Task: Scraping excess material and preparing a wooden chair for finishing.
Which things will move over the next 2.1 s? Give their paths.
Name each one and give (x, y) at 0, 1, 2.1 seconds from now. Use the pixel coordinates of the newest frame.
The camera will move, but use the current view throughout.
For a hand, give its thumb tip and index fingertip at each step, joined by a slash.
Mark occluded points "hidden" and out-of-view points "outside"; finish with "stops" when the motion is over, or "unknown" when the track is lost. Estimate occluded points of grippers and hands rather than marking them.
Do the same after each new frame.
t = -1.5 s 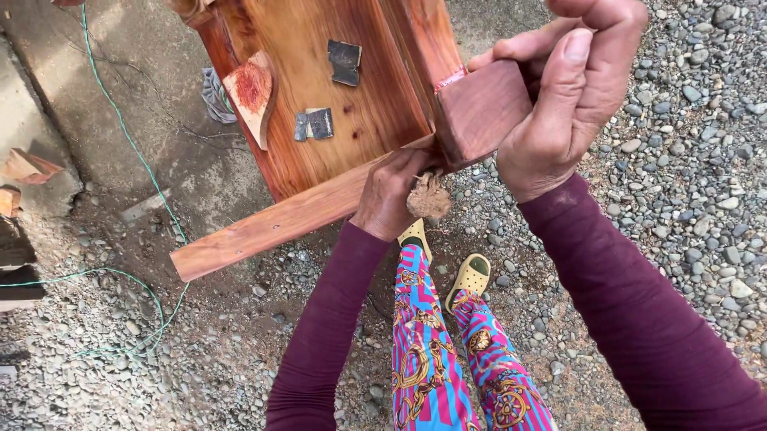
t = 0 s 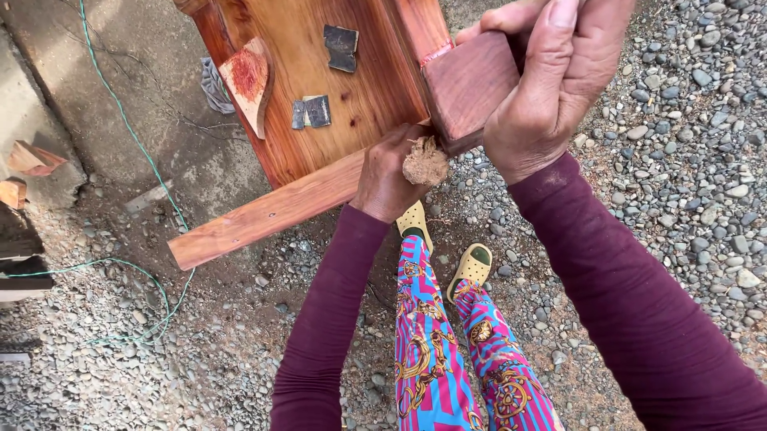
chisel with a frayed wooden handle: (424, 162) (409, 156) (438, 174)
left hand: (438, 166)/(429, 127) (424, 164)/(421, 133) (440, 183)/(436, 145)
right hand: (565, 5)/outside (561, 8)/outside (568, 7)/(551, 18)

